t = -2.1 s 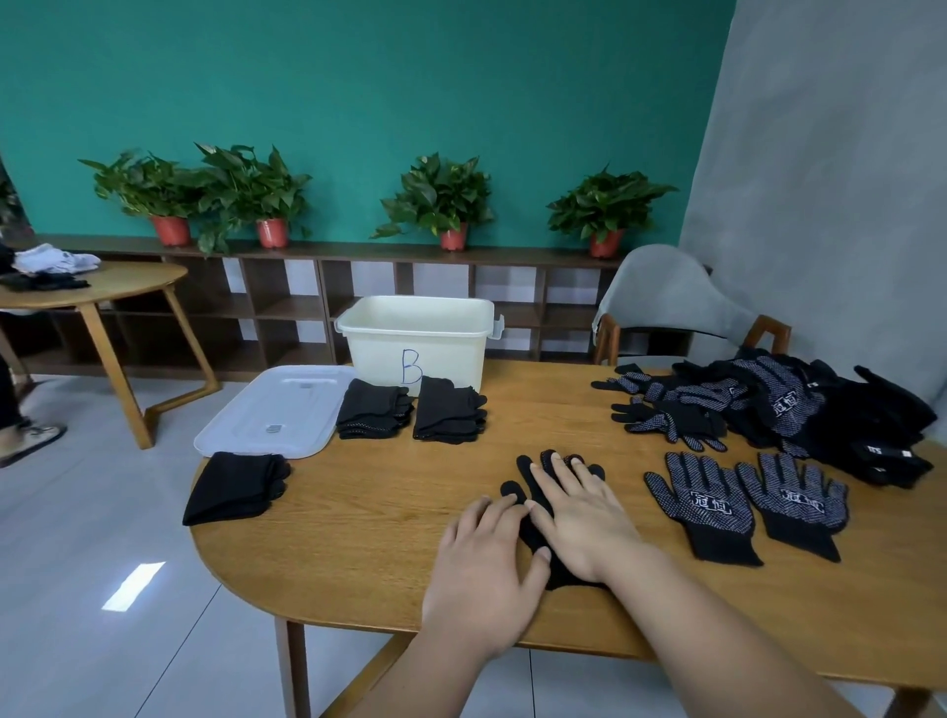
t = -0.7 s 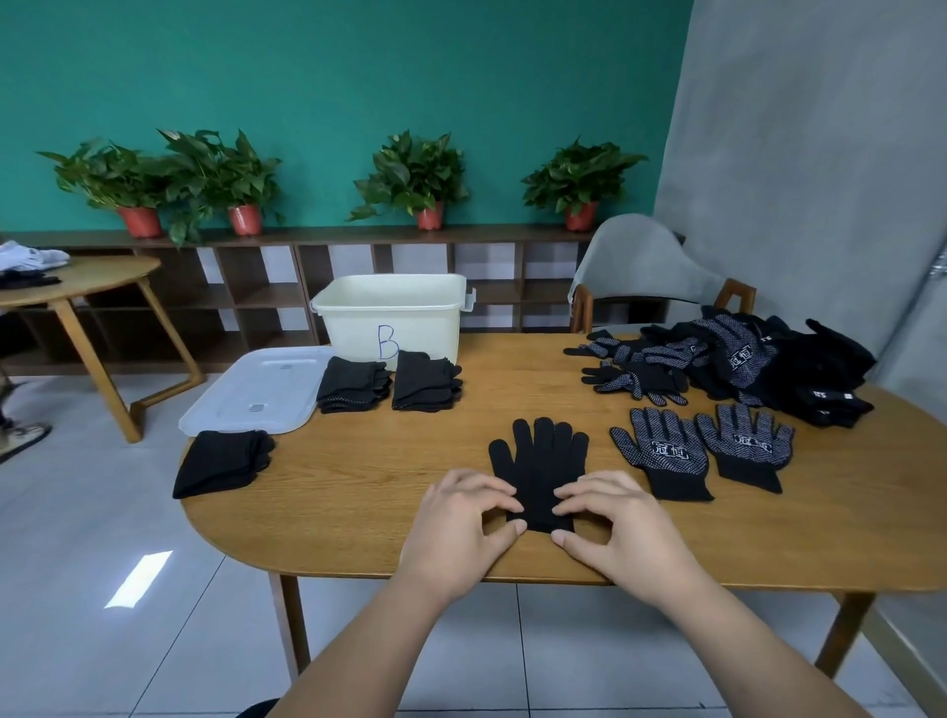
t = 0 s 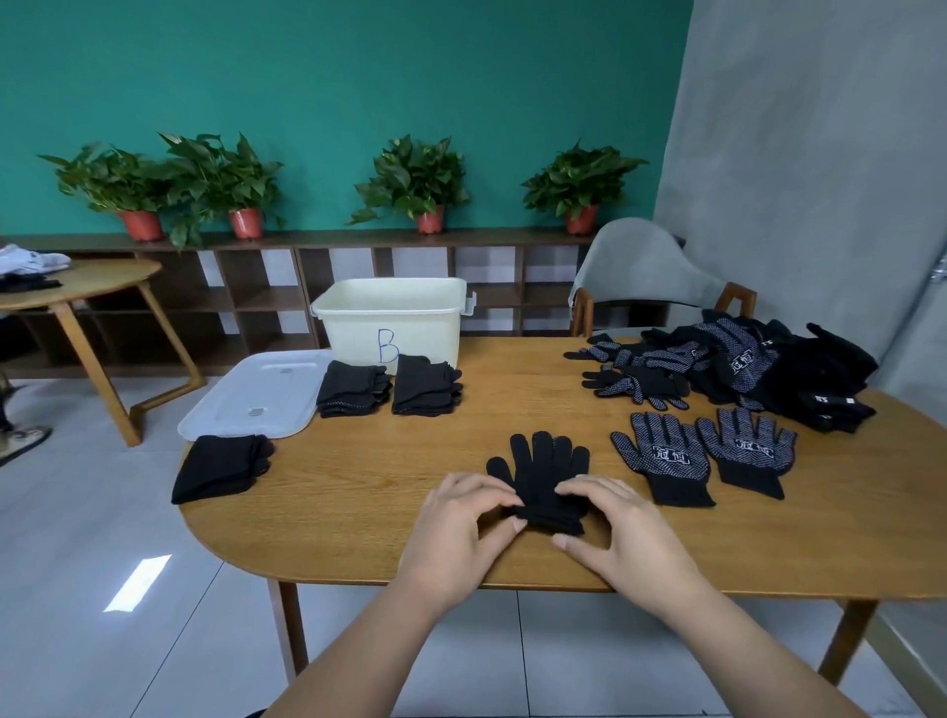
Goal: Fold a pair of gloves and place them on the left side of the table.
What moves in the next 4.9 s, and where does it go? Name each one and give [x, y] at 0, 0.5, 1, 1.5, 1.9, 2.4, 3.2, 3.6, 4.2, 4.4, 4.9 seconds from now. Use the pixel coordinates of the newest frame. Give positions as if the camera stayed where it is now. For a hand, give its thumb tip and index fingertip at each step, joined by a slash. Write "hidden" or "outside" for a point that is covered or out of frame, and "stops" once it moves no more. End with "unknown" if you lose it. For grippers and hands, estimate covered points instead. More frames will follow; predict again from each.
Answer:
pair of black gloves: [543, 483] [568, 485] [574, 490] [566, 487] [557, 497] [472, 494] [338, 491] [312, 494] [233, 436] [231, 451] [220, 452]
left hand: [520, 518]/[522, 503] [523, 524]/[526, 479] [531, 529]/[537, 480] [549, 550]/[552, 490] [545, 543]/[553, 500] [451, 507]/[454, 482] [312, 491]/[314, 464] [275, 485]/[274, 463] [203, 438]/[210, 411] [191, 468]/[196, 439] [247, 451]/[226, 428]
right hand: [554, 543]/[555, 494] [593, 491]/[596, 477] [602, 481]/[614, 448] [575, 487]/[576, 451] [583, 499]/[569, 484] [492, 525]/[484, 481] [340, 529]/[346, 478] [353, 511]/[348, 463] [350, 515]/[351, 470] [348, 514]/[352, 472] [347, 516]/[350, 478]

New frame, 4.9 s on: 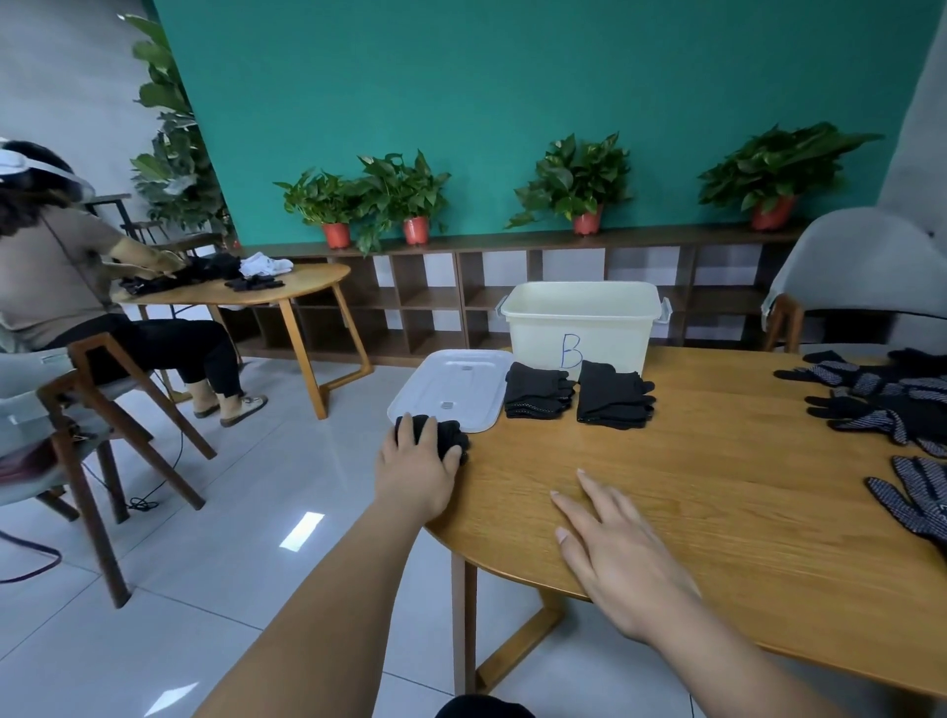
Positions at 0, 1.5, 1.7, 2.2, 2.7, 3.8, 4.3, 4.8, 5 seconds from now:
black dotted glove with logo: [923, 505] [923, 505] outside [869, 506] [854, 506] [784, 465] stops
black dotted glove with logo: [877, 415] [877, 415] [877, 415] [877, 415] [877, 415] [877, 415] [905, 398] [900, 495] [894, 494]
left hand: [455, 443]/[433, 419] [791, 542]/[747, 472] [852, 555]/[806, 485] [880, 584]/[857, 516] [885, 596]/[862, 539] [820, 523]/[803, 472] [821, 522]/[802, 479] [815, 521]/[795, 496] [807, 520]/[782, 503]
right hand: [562, 525]/[556, 485] [866, 534]/[869, 496] [923, 556]/[932, 525] [911, 570]/[888, 515] [918, 573]/[887, 537] [876, 448]/[884, 422] outside/[939, 359] outside [946, 524]/[931, 516]

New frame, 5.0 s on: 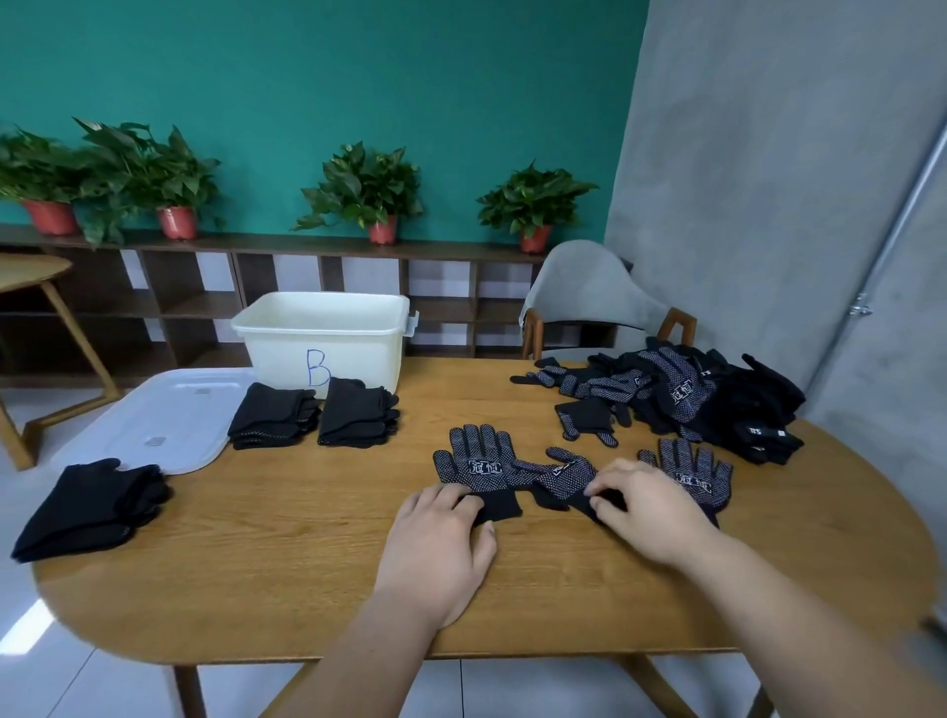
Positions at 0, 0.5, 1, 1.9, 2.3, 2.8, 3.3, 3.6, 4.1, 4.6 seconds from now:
black dotted glove with logo: [482, 469] [466, 476] [461, 483] [459, 497] stops
black dotted glove with logo: [565, 480] [555, 481] [583, 387] [550, 492] [550, 492] [550, 492] [543, 512] [540, 502] stops
left hand: [491, 519]/[484, 504] [483, 517]/[479, 501] [477, 512]/[464, 512] [499, 525]/[488, 480] [502, 526]/[485, 481] [491, 550]/[487, 516] [478, 549]/[475, 530] [474, 544]/[473, 518] [455, 537]/[456, 520] [455, 540]/[457, 518]
right hand: [591, 500]/[585, 494] [580, 454]/[566, 453] [590, 385]/[577, 377] [511, 487]/[525, 456] [506, 507]/[518, 469] [530, 530]/[520, 510] [553, 539]/[555, 545] [559, 539]/[558, 527] [566, 527]/[591, 536] [577, 529]/[597, 525]

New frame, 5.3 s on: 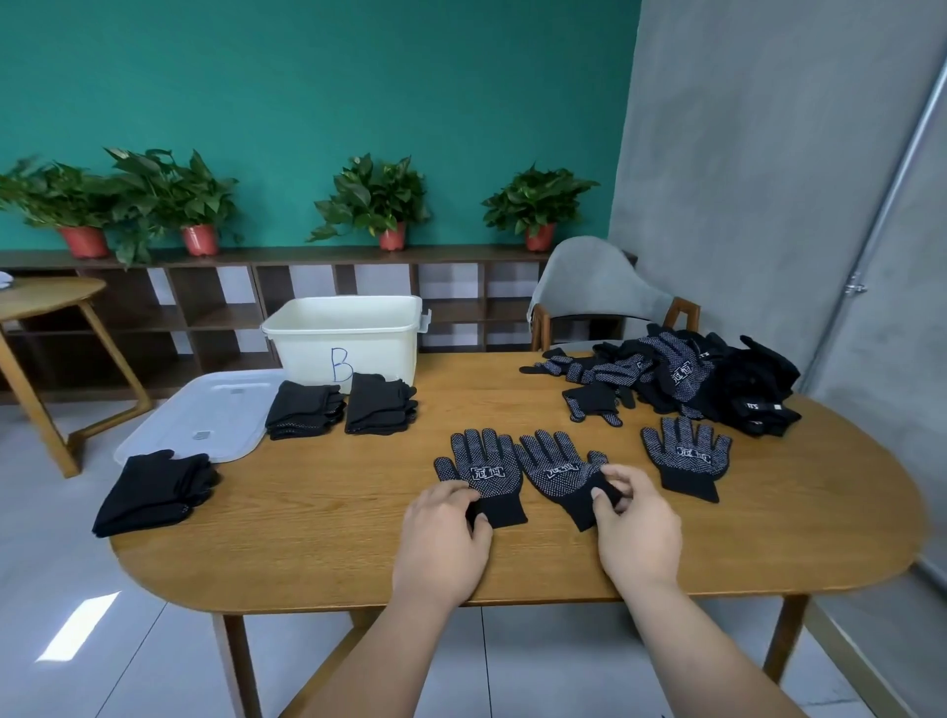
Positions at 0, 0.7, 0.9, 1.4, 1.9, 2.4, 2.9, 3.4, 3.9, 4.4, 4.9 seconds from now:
black dotted glove with logo: [485, 474] [510, 489] [495, 482] stops
black dotted glove with logo: [565, 474] [581, 456] [558, 484] [506, 432] [507, 474] [513, 480] [507, 481] [515, 492] stops
left hand: [479, 508]/[477, 486] [493, 520]/[495, 495] [489, 518]/[487, 491] [495, 515]/[480, 482] [495, 516]/[475, 470] [499, 519]/[466, 461] [490, 499]/[479, 470] [502, 513]/[481, 475] [491, 501]/[483, 464] [511, 515]/[485, 472] [519, 521]/[503, 484]
right hand: [598, 490]/[605, 471] [603, 396]/[574, 365] [586, 399]/[552, 369] [526, 459]/[499, 441] [530, 507]/[514, 488] [534, 552]/[514, 531] [518, 485]/[500, 468] [488, 463]/[499, 437] [488, 468]/[498, 436] [529, 509]/[532, 472] [539, 501]/[536, 467]

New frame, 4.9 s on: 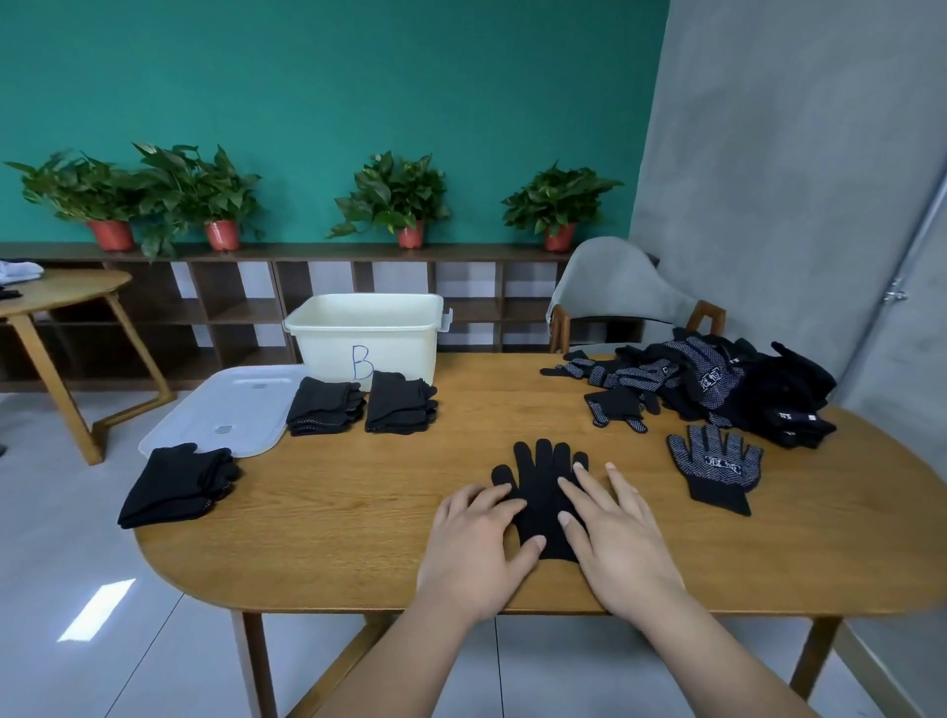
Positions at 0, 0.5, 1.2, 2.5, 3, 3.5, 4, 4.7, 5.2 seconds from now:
black dotted glove with logo: [543, 500] [543, 493] [545, 490] [566, 517] [558, 514] [563, 514] [518, 531] [373, 526] [327, 514]
black dotted glove with logo: [543, 496] [542, 488] [543, 485] [565, 513] [557, 510] [562, 509] [519, 521] [380, 518] [335, 508]
left hand: [544, 530]/[526, 490] [535, 533]/[530, 514] [533, 531]/[527, 500] [522, 531]/[533, 496] [551, 552]/[548, 499] [559, 568]/[567, 529] [502, 537]/[505, 518] [353, 515]/[359, 515] [319, 512]/[323, 481]
right hand: [564, 509]/[560, 474] [560, 531]/[558, 519] [566, 527]/[564, 519] [586, 517]/[604, 471] [567, 509]/[570, 468] [587, 511]/[575, 493] [554, 524]/[548, 525] [400, 537]/[403, 507] [355, 536]/[359, 493]

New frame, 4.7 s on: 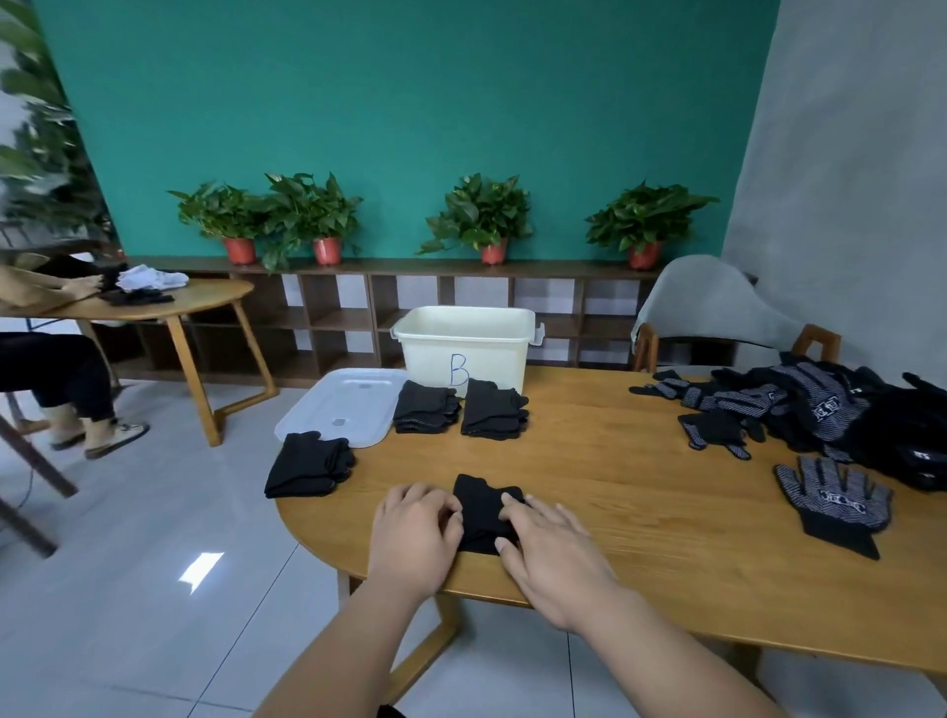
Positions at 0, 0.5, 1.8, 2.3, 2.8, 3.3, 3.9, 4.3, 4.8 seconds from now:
black dotted glove with logo: [485, 517] [446, 504] [321, 452] [315, 452] stops
black dotted glove with logo: [485, 512] [446, 500] [321, 448] [315, 447] stops
black dotted glove with logo: [836, 503] [836, 503] [836, 503] [836, 503] [836, 503] [836, 503] [836, 503] [832, 496] [703, 498]
left hand: [457, 508]/[461, 509] [425, 502]/[428, 475] [286, 455]/[295, 436] [284, 445]/[282, 427] [341, 460]/[311, 435] [456, 479]/[434, 443] [638, 522]/[619, 479] [667, 509]/[649, 470] [671, 515]/[666, 480]
right hand: [501, 533]/[500, 506] [461, 527]/[461, 489] [460, 525]/[461, 492] [460, 526]/[461, 493] [460, 527]/[460, 493] [515, 497]/[508, 470] [660, 505]/[657, 477] [769, 516]/[786, 491] [703, 530]/[679, 507]

